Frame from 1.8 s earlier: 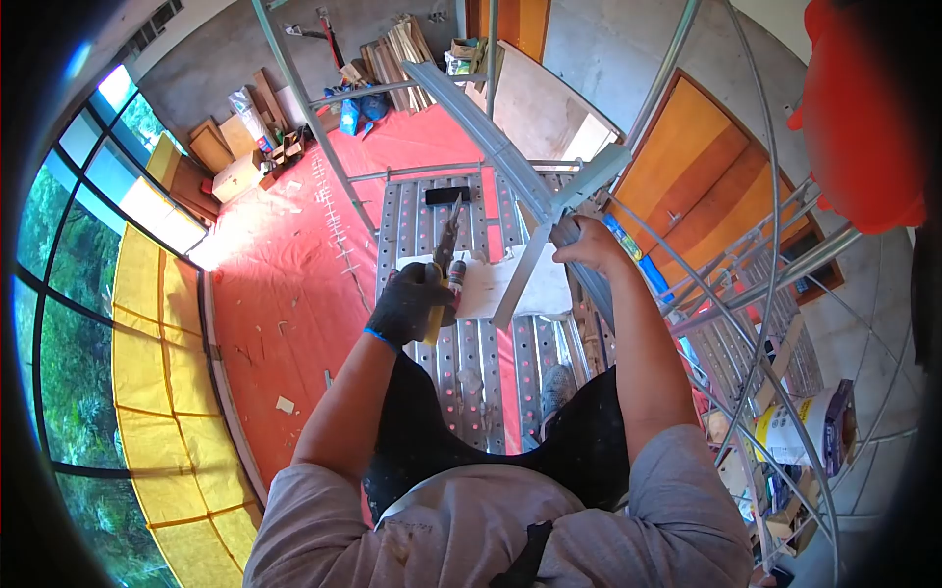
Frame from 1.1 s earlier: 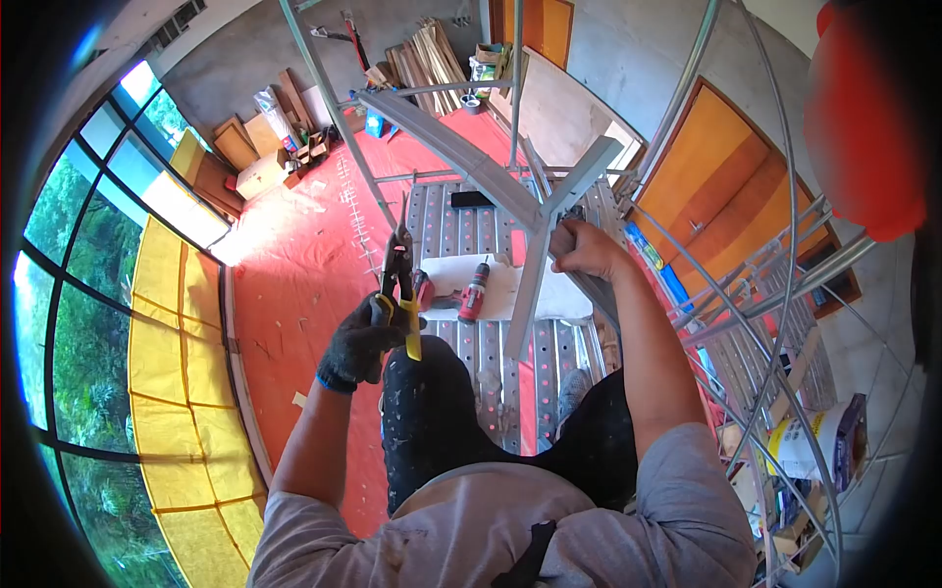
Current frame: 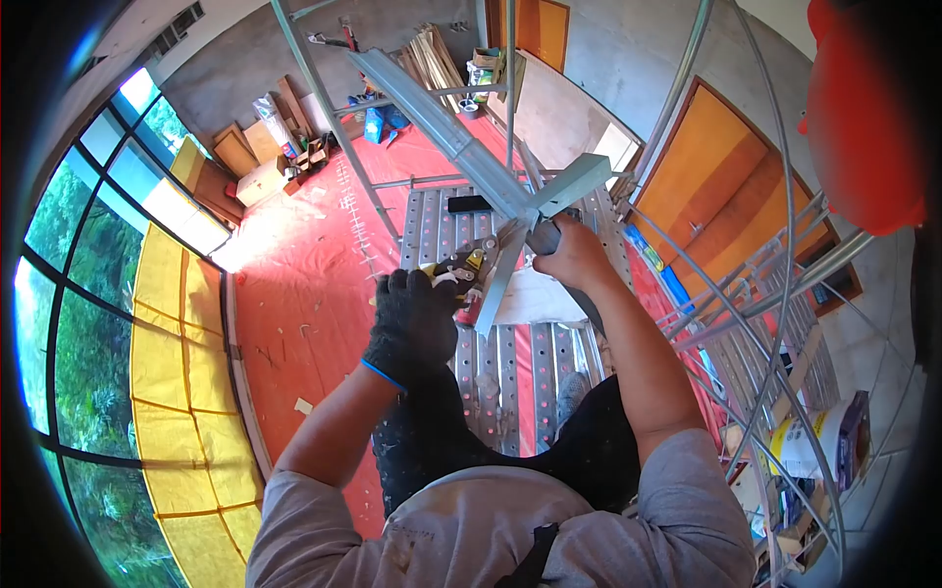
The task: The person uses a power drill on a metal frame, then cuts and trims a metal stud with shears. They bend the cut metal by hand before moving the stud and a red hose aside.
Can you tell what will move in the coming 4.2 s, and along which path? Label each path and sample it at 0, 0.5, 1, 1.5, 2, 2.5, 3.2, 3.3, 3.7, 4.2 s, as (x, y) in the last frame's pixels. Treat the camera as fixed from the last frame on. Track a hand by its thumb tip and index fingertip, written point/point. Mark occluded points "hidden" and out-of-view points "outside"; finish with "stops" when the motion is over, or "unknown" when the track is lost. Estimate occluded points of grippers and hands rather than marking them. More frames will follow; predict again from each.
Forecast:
long galvanized metal stud: (518, 206) (503, 214) (483, 230) (490, 217) (491, 215) (493, 218) (490, 219) (491, 215) stops
yellow-handled tin snips: (462, 265) (467, 273) (457, 287) (458, 275) (458, 277) (454, 277) (448, 266) (449, 259) (459, 261) (458, 260)
left hand: (450, 308)/(449, 293) (447, 321)/(454, 294) (444, 335)/(433, 294) (444, 321)/(438, 296) (441, 319)/(439, 299) (435, 316)/(430, 281) (416, 308)/(419, 274) (414, 297)/(416, 264) (434, 299)/(437, 264) (437, 299)/(435, 276)
right hand: (536, 264)/(550, 218) (530, 271)/(537, 226) (522, 281)/(521, 239) (520, 268)/(525, 225) (520, 264)/(528, 227) (524, 267)/(527, 228) (523, 272)/(526, 238) (525, 271)/(529, 237) (520, 263)/(531, 224) (521, 262)/(529, 226)

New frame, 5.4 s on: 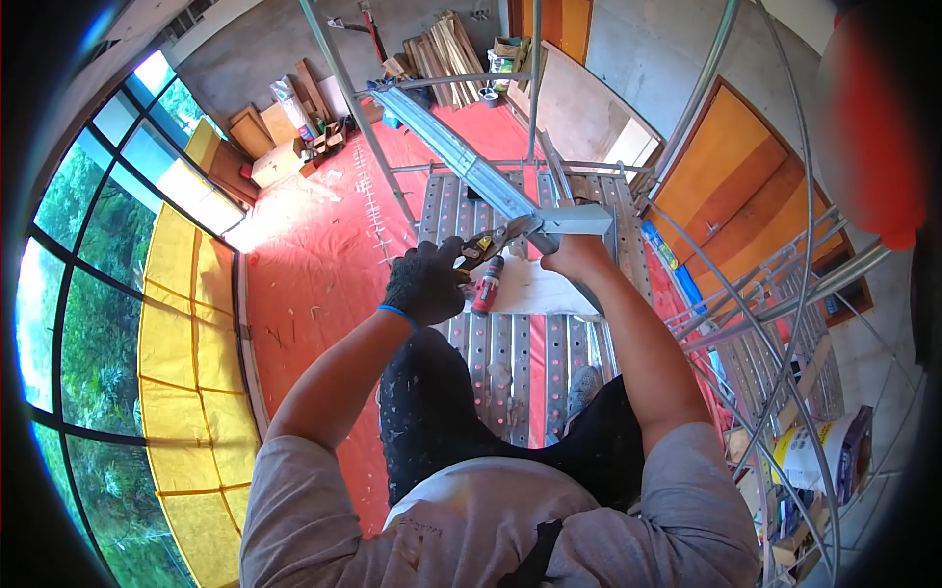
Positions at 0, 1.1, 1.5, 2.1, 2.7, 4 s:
long galvanized metal stud: (518, 207) (529, 185) (525, 212) (526, 227) (523, 234) (551, 199)
yellow-handled tin snips: (480, 248) (471, 197) (461, 188) (466, 199) (464, 207) (484, 261)
left hand: (456, 286)/(459, 249) (436, 219)/(451, 169) (425, 188)/(452, 152) (423, 189)/(452, 168) (420, 205)/(443, 184) (497, 320)/(498, 284)
right hand: (543, 265)/(553, 223) (562, 245)/(564, 203) (559, 263)/(551, 221) (561, 268)/(549, 225) (561, 270)/(547, 228) (576, 257)/(581, 217)

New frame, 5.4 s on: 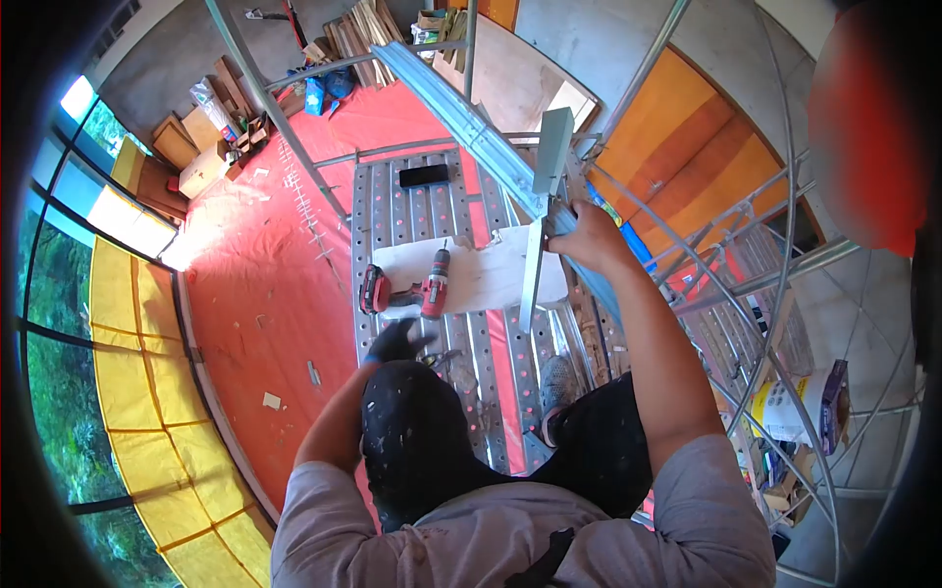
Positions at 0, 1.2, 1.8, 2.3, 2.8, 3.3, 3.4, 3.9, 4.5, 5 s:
long galvanized metal stud: (536, 197) (518, 221) (532, 227) (551, 229) (652, 252) (605, 241) (594, 244) (541, 209) (564, 181) (539, 180)
bent metal strip offcut: hidden (460, 235) (445, 209) (457, 213) (536, 315) (376, 249) hidden hidden hidden hidden
left hand: (435, 330)/(420, 312) (535, 272)/(530, 265) (501, 280)/(503, 255) (568, 282)/(574, 275) (527, 364)/(527, 350) (393, 306)/(383, 311) (350, 344)/(345, 339) (361, 439)/(357, 440) (288, 318)/(262, 311) (401, 178)/(426, 172)
right hand: (549, 247)/(571, 216) (552, 256)/(552, 242) (554, 272)/(558, 261) (564, 232)/(564, 239) (643, 263)/(656, 262) (617, 281)/(633, 251) (608, 284)/(619, 257) (577, 263)/(584, 219) (593, 217)/(575, 230) (581, 238)/(593, 195)

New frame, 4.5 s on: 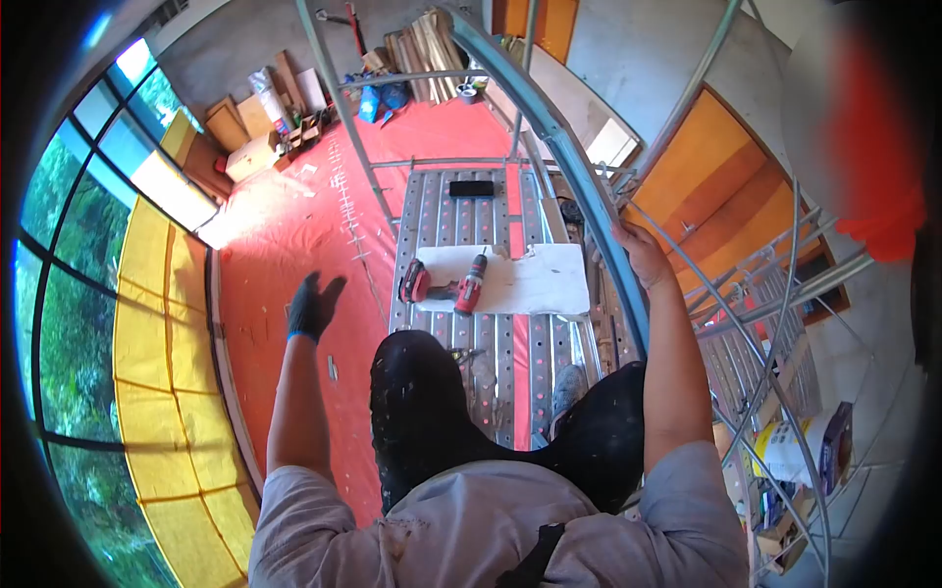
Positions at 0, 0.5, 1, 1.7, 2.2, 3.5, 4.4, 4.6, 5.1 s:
long galvanized metal stud: (592, 194) (571, 192) (550, 216) (523, 235) (595, 201) (547, 226) (576, 241) (588, 240) (604, 220)
left hand: (341, 281)/(315, 275) (464, 173)/(483, 173) (465, 182)/(480, 183) (474, 208)/(481, 197) (425, 330)/(417, 310) (426, 198)/(451, 204) (448, 344)/(454, 336) (441, 361)/(439, 354) (450, 367)/(450, 365)
right hand: (612, 225)/(597, 236) (601, 243)/(614, 208) (586, 244)/(588, 209) (563, 276)/(570, 240) (613, 255)/(642, 227) (582, 273)/(599, 245) (603, 288)/(619, 264) (608, 286)/(627, 265) (613, 271)/(626, 257)

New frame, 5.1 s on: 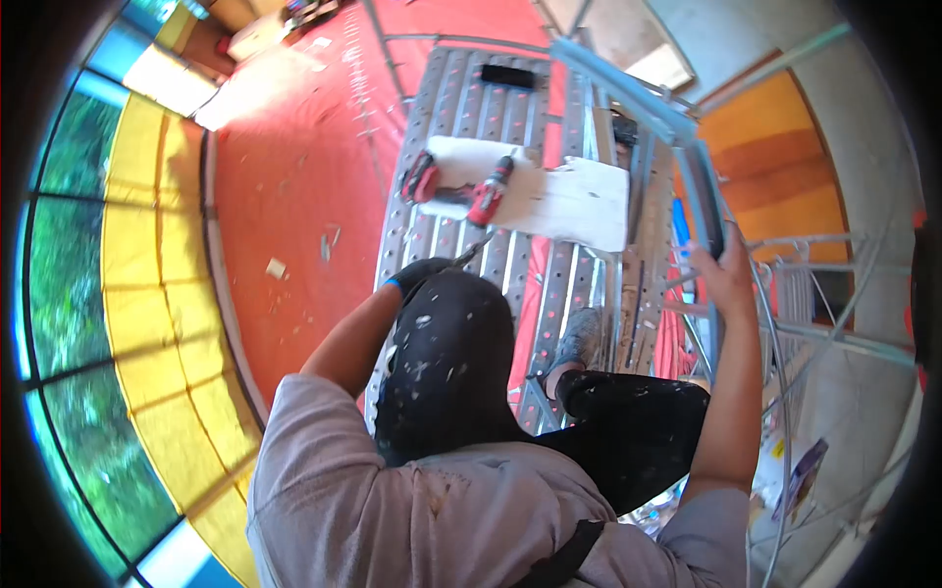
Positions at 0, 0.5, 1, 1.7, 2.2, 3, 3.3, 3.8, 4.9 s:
long galvanized metal stud: (695, 173) (690, 160) (753, 108) (741, 82) (725, 55) (699, 88) (673, 88) (687, 92) (725, 96)
yellow-handled tin snips: (459, 262) (413, 273) (530, 55) (655, 106) (636, 112) (633, 107) (616, 90) (620, 70) (583, 187)
left hand: (451, 290)/(451, 285) (431, 311)/(426, 302) (526, 150)/(508, 116) (605, 140)/(591, 104) (624, 176)/(605, 116) (629, 154)/(629, 146) (609, 183)/(623, 150) (602, 161)/(610, 128) (532, 295)/(541, 194)
right hand: (692, 245)/(706, 228) (689, 233)/(708, 215) (730, 179)/(761, 169) (645, 123)/(728, 138) (664, 128)/(712, 111) (641, 165)/(693, 135) (622, 190)/(664, 137) (654, 172)/(695, 143) (731, 174)/(761, 142)

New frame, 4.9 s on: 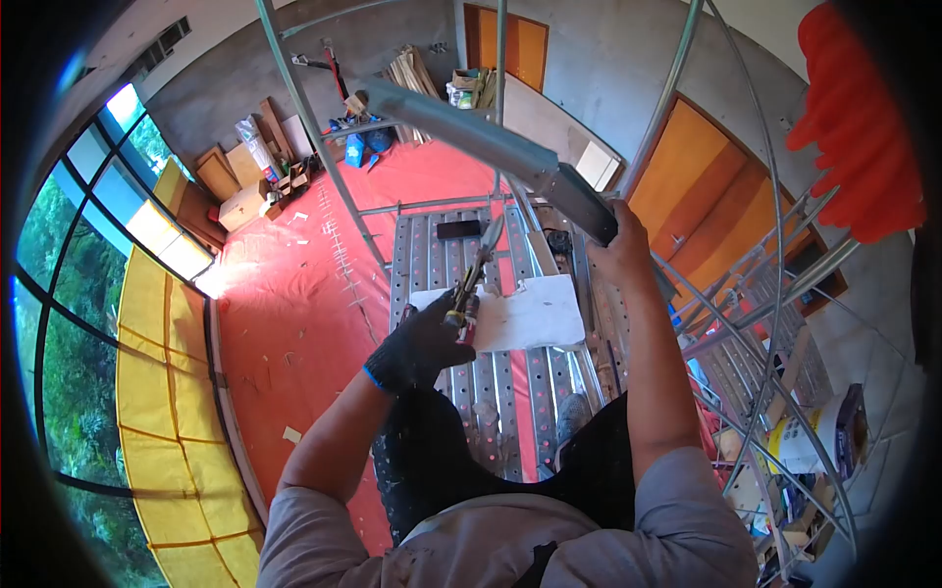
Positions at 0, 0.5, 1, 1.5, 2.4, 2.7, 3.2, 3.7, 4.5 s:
long galvanized metal stud: (567, 191) (497, 230) (496, 244) (478, 264) (479, 260) (480, 259) (483, 255) (480, 266) (462, 275)
yellow-handled tin snips: (469, 284) (434, 328) (435, 336) (422, 347) (427, 337) (430, 332) (430, 333) (426, 349) (417, 353)
left hand: (476, 356)/(468, 300) (435, 411)/(432, 357) (433, 421)/(434, 366) (433, 420)/(427, 388) (427, 404)/(424, 372) (431, 393)/(427, 367) (435, 396)/(425, 372) (422, 405)/(424, 366) (419, 413)/(415, 365)
right hand: (592, 238)/(604, 204) (540, 261)/(548, 227) (545, 260)/(552, 230) (524, 285)/(531, 246) (525, 282)/(530, 247) (527, 280)/(531, 246) (535, 276)/(535, 243) (533, 279)/(535, 245) (515, 287)/(517, 257)

